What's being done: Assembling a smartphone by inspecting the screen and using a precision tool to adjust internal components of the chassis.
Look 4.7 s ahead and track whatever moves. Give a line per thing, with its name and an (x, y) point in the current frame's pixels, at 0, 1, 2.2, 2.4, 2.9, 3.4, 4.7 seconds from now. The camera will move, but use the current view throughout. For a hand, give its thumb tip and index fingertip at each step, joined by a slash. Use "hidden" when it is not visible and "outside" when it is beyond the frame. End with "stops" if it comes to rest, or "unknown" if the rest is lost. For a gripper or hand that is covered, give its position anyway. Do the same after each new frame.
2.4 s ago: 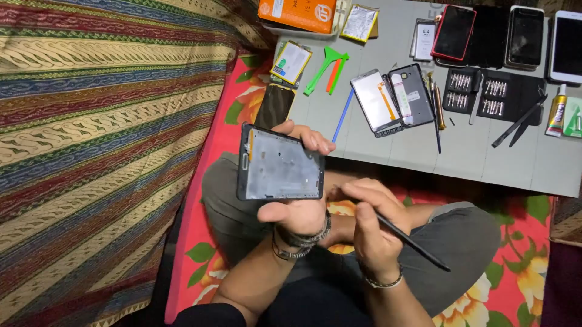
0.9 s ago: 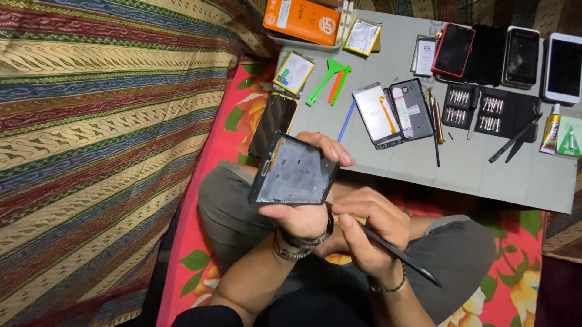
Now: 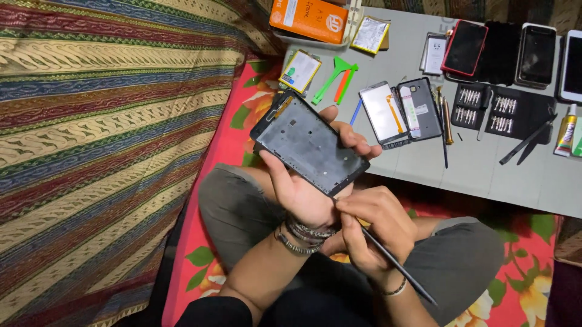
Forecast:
black smartphone chassis: (311, 144) (309, 139) (316, 141) (308, 132) (314, 130) (313, 131) (312, 122)
black precision pry tool: (384, 252) (377, 233) (375, 155) (382, 135) (360, 150) stops
left hand: (260, 152)/(332, 109) (265, 148)/(328, 110) (306, 158)/(295, 135) (301, 146)/(299, 143) (309, 137)/(311, 129) (310, 138)/(309, 129) (308, 126)/(308, 130)
right hand: (344, 217)/(341, 206) (340, 203)/(346, 199) (351, 136)/(342, 145) (370, 114)/(350, 111) (344, 135)/(338, 134) stops

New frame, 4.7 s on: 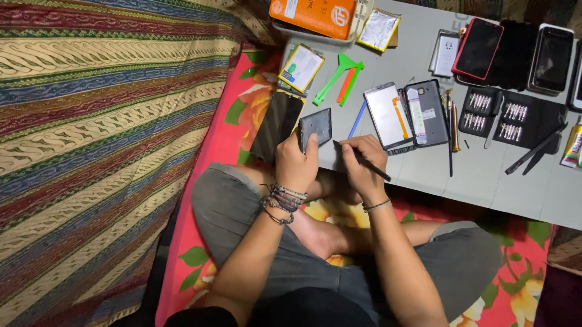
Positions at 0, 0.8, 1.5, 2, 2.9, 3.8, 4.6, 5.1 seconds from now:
black smartphone chassis: (316, 128) (317, 129) (316, 123) (321, 111) stops
black precision pry tool: (362, 160) (359, 160) (359, 156) (359, 160) (360, 155) (352, 154) (359, 154) (360, 159)
left hand: (312, 133)/(311, 136) (313, 133)/(312, 141) (309, 130)/(313, 129) (314, 112)/(317, 121) stops
right hand: (345, 143)/(341, 145) (345, 141)/(340, 138) (344, 140)/(339, 136) (343, 143)/(338, 143) (346, 137)/(340, 136) (339, 135)/(335, 133) (346, 139)/(340, 137) (343, 145)/(339, 146)

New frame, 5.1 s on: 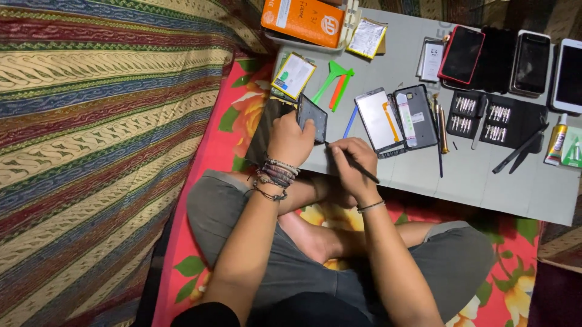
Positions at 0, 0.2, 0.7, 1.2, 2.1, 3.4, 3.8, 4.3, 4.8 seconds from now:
black smartphone chassis: (313, 117) (313, 118) (313, 118) (312, 118) (309, 145) (340, 190) (338, 192) (326, 164) (326, 133)
black precision pry tool: (352, 162) (352, 158) (349, 138) (352, 138) (398, 172) (428, 222) (435, 217) (399, 185) (370, 151)
left hand: (304, 118)/(307, 126) (305, 118)/(308, 126) (304, 118)/(308, 130) (303, 119)/(307, 129) (311, 147)/(325, 128) (357, 191)/(363, 180) (301, 163)/(332, 152) (308, 177)/(311, 155) (320, 141)/(317, 131)
right hand: (335, 148)/(330, 150) (339, 142)/(333, 143) (333, 124)/(329, 126) (336, 123)/(331, 123) (376, 153)/(382, 149) (402, 200)/(405, 200) (454, 204)/(410, 189) (365, 161)/(365, 152) (357, 138)/(355, 129)

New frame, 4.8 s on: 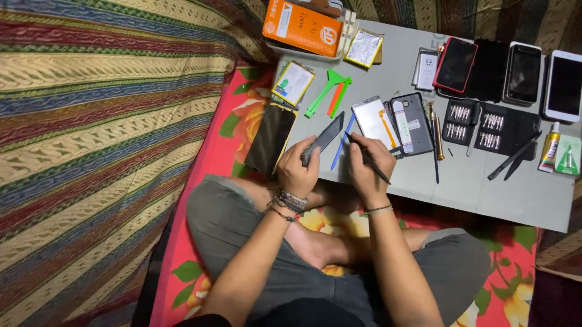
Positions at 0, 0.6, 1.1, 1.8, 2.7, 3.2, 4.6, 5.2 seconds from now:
black precision pry tool: (367, 157) (359, 153) (355, 154) (355, 154) (350, 167) (354, 170) (329, 187) (329, 181)
left hand: (318, 147)/(315, 137) (317, 147)/(315, 141) (318, 148)/(317, 139) (324, 153)/(326, 142) (324, 153)/(325, 137) (319, 153)/(311, 118) (320, 164)/(323, 127) (317, 154)/(331, 126)
right hand: (354, 144)/(352, 135) (349, 136)/(346, 131) (345, 137)/(341, 131) (344, 137)/(341, 132) (336, 147)/(333, 146) (345, 155)/(346, 148) (334, 198)/(327, 179) (335, 191)/(328, 171)

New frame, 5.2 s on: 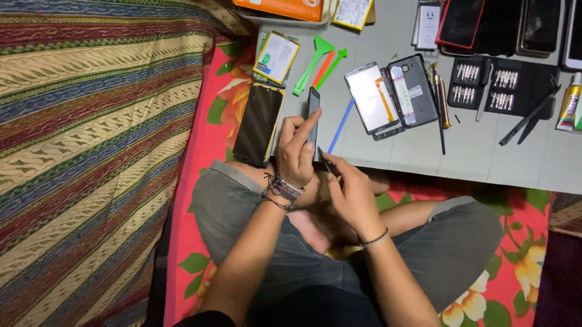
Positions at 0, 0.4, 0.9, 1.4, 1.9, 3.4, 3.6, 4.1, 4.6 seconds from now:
right hand: (333, 175)/(324, 154) (334, 175)/(325, 155) (334, 171)/(323, 149) (333, 177)/(323, 157) (335, 167)/(325, 141) (336, 162)/(325, 133) (335, 169)/(325, 141) (326, 145)/(324, 123) (329, 161)/(322, 136)

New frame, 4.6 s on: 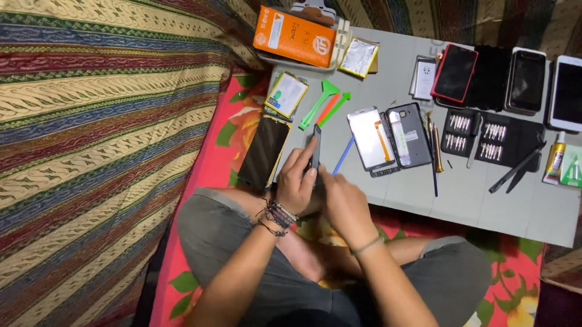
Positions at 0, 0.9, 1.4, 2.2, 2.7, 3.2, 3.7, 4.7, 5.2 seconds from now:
black smartphone chassis: (316, 152) (317, 151) (317, 151) (316, 152) (316, 153) (315, 154) (325, 177) (323, 201) (300, 182)
black precision pry tool: hidden hidden hidden hidden hidden hidden (357, 167) (344, 193) (347, 186)
left hand: (312, 168)/(316, 136) (315, 169)/(320, 138) (317, 169)/(319, 139) (315, 170)/(318, 140) (314, 170)/(318, 140) (311, 169)/(314, 139) (305, 188)/(306, 155) (316, 206)/(325, 171) (283, 191)/(281, 159)
right hand: (328, 191)/(323, 167) (332, 184)/(326, 160) (332, 190)/(324, 162) (329, 172)/(324, 150) (326, 168)/(324, 144) (331, 174)/(324, 150) (352, 181)/(364, 152) (336, 220)/(351, 181) (344, 206)/(357, 174)

